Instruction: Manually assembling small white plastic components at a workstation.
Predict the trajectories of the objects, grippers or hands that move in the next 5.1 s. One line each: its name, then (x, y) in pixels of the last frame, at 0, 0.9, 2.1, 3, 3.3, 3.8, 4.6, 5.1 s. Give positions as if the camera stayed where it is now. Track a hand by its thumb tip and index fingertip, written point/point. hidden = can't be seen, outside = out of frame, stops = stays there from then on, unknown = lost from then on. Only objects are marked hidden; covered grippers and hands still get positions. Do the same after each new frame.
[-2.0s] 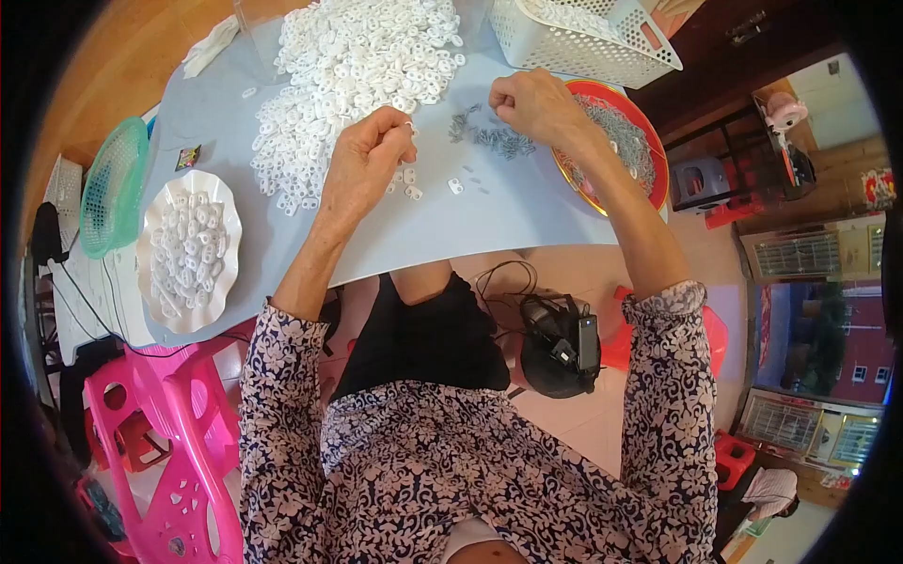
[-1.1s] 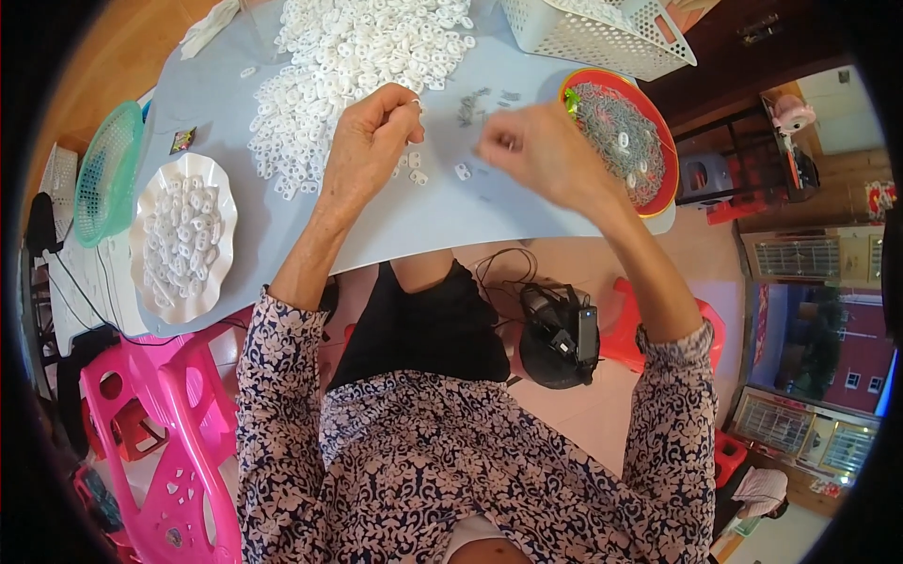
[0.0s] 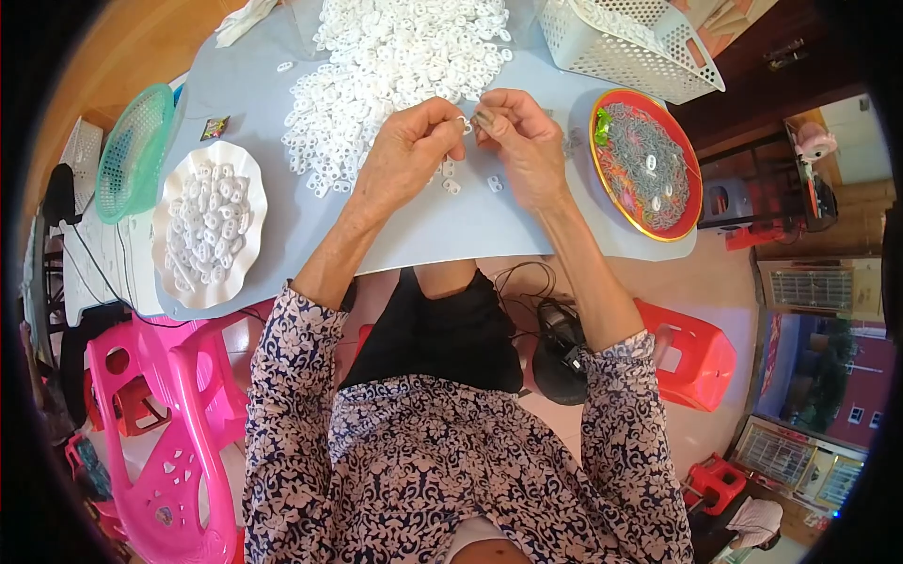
small white plastic piece: (464, 125) (469, 125) (469, 126) (468, 126) (465, 121) (466, 116) (488, 104) (485, 105)
left hand: (456, 123)/(463, 135) (464, 126)/(464, 141) (462, 126)/(463, 142) (462, 130)/(464, 138) (458, 132)/(463, 140) (459, 124)/(469, 126) (420, 122)/(433, 106) (436, 115)/(442, 101)
right hand: (483, 117)/(480, 104) (485, 115)/(485, 97) (480, 119)/(477, 110) (480, 117)/(477, 118) (471, 115)/(469, 124) (476, 118)/(476, 116) (487, 108)/(482, 105) (486, 110)/(485, 107)

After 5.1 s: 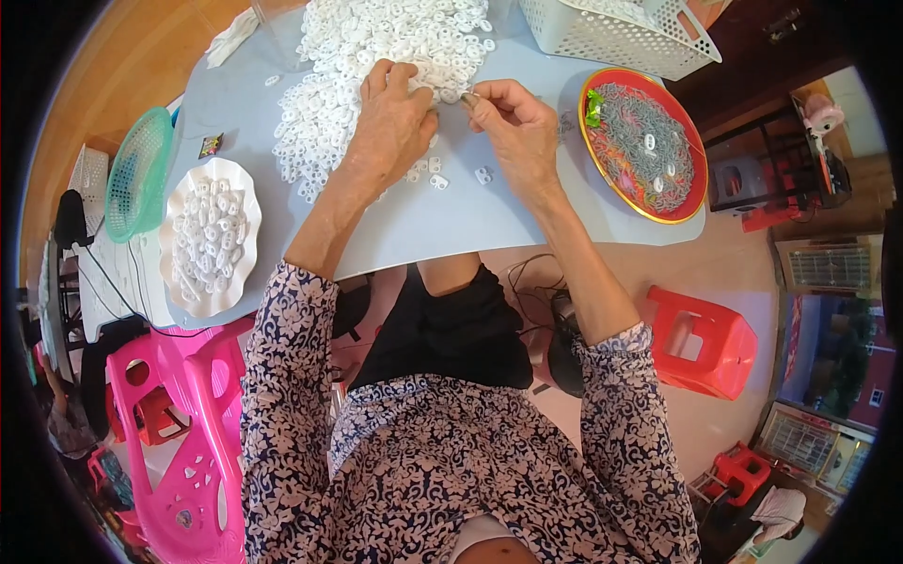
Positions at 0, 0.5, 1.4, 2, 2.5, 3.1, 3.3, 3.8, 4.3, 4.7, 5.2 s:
small white plastic piece: (467, 97) (472, 92) (472, 93) (460, 112) (457, 118) stops
left hand: (423, 113)/(427, 98) (439, 98)/(456, 96) (449, 106)/(460, 118) (431, 98)/(440, 114) (440, 106)/(443, 126) (438, 103)/(444, 127) (435, 106)/(436, 130) (435, 107)/(439, 128) stops
right hand: (469, 102)/(468, 99) (479, 95)/(476, 91) (480, 96)/(476, 92) (457, 118)/(462, 99) (460, 118)/(459, 93) (448, 128)/(450, 98) (448, 127)/(449, 101) (455, 122)/(448, 98) (455, 122)/(449, 98) (446, 131)/(450, 101) (447, 130)/(450, 101)

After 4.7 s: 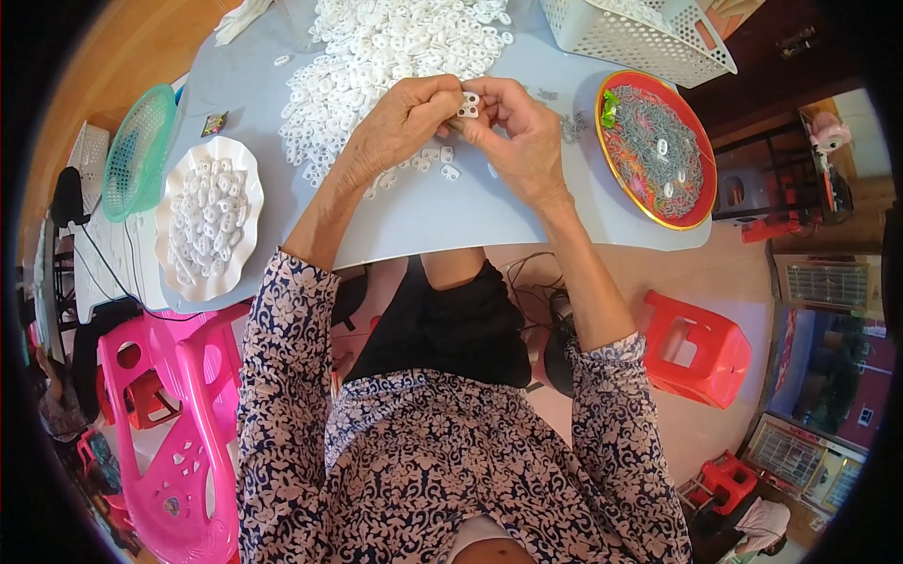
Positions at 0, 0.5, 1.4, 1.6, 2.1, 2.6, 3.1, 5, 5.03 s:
small white plastic piece: (470, 111) (469, 110) (475, 114) (481, 110) outside hidden hidden hidden hidden
small white plastic piece: (470, 99) (470, 98) (475, 109) (481, 107) outside hidden hidden hidden hidden
left hand: (457, 95)/(460, 115) (456, 96)/(460, 116) (460, 107)/(454, 125) (465, 106)/(457, 128) (403, 49)/(419, 77) (399, 47)/(420, 81) (417, 54)/(433, 89) (435, 111)/(436, 105) (433, 117)/(434, 110)
right hand: (461, 122)/(468, 92) (462, 121)/(467, 92) (462, 124)/(478, 110) (469, 117)/(480, 108) outside (526, 74)/(524, 68) (515, 96)/(510, 89) (493, 109)/(493, 100) (491, 108)/(490, 99)

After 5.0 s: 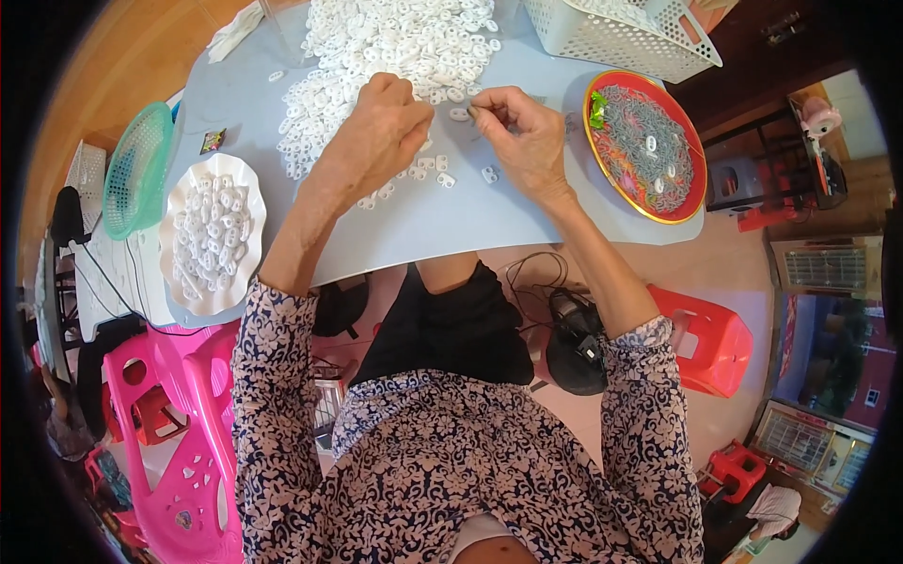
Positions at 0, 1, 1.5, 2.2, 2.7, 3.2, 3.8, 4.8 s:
small white plastic piece: hidden (451, 108) (461, 108) (461, 107) (469, 105) (470, 108) (471, 109) (462, 106)
left hand: (422, 127)/(423, 120) (440, 116)/(442, 109) (453, 116)/(465, 130) (457, 115)/(469, 135) (463, 111)/(476, 133) (469, 117)/(473, 137) (471, 119)/(474, 141) (460, 114)/(470, 125)
right hand: (478, 115)/(477, 106) (466, 115)/(467, 107) (478, 99)/(473, 92) (483, 100)/(479, 90) (486, 97)/(483, 86) (484, 102)/(485, 84) (482, 101)/(480, 104) (478, 104)/(475, 106)

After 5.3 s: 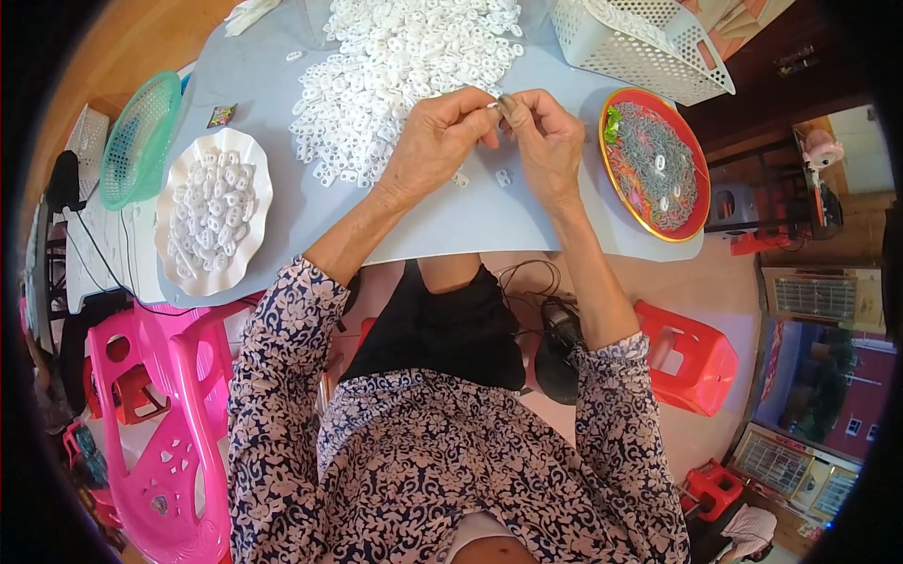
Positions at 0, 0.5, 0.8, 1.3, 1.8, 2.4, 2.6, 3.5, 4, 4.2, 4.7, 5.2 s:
small white plastic piece: (495, 106) (492, 105) (492, 104) (523, 97) (518, 102) (511, 104) (504, 107) (503, 110) (505, 108) (501, 108) (497, 112) (481, 130)
small white plastic piece: hidden hidden hidden hidden (499, 104) (484, 86) (497, 90) (498, 98) (501, 95) (490, 87) (490, 90) (482, 87)
left hand: (489, 115)/(499, 121) (485, 112)/(496, 119) (487, 113)/(495, 121) (472, 115)/(478, 101) (489, 112)/(497, 105) (482, 93)/(488, 82) (480, 89)/(488, 82) (487, 102)/(497, 93) (487, 94)/(495, 85) (481, 89)/(487, 78) (479, 89)/(491, 77) (471, 85)/(487, 72)
right hand: (504, 101)/(501, 110) (505, 105)/(502, 106) (503, 106)/(500, 106) (529, 99)/(523, 97) (522, 100)/(512, 95) (520, 105)/(512, 91) (511, 109)/(511, 88) (512, 108)/(507, 89) (515, 109)/(508, 94) (516, 109)/(509, 94) (508, 114)/(507, 99) (494, 126)/(488, 113)

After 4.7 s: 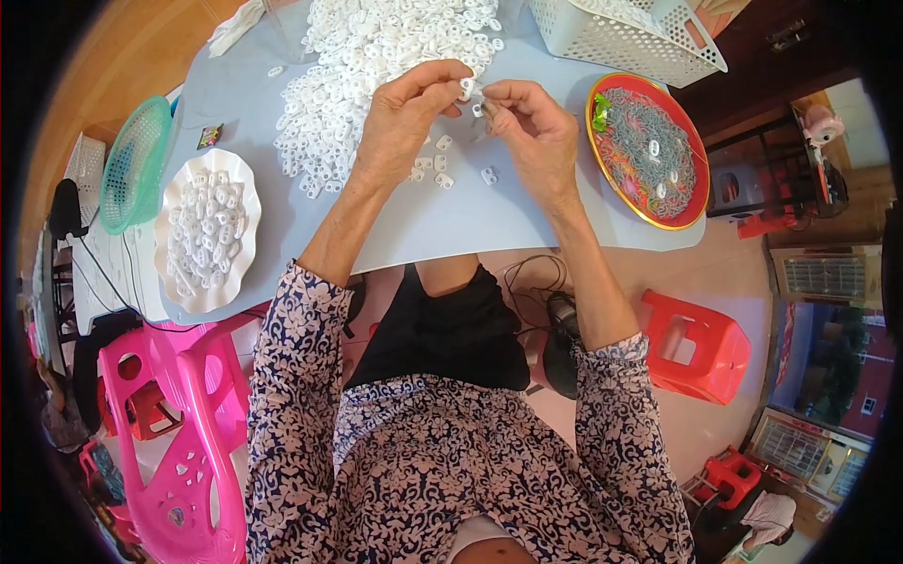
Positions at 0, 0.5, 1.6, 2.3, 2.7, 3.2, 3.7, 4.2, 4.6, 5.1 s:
small white plastic piece: (477, 110) (461, 129) (470, 115) (476, 112) (481, 109) (480, 104) (473, 108) (463, 105) stops
left hand: (456, 88)/(468, 74) (448, 84)/(463, 70) (451, 85)/(463, 79) (463, 92)/(473, 88) (473, 90)/(480, 107) (466, 90)/(472, 109) (458, 94)/(460, 116) (450, 88)/(458, 110) (448, 93)/(451, 117) (451, 93)/(456, 120)
right hand: (489, 111)/(486, 95) (474, 124)/(467, 112) (482, 115)/(478, 101) (489, 112)/(487, 87) (495, 103)/(492, 83) (495, 102)/(494, 82) (486, 107)/(484, 86) (457, 116)/(461, 86) (454, 116)/(469, 97) (460, 108)/(465, 99)

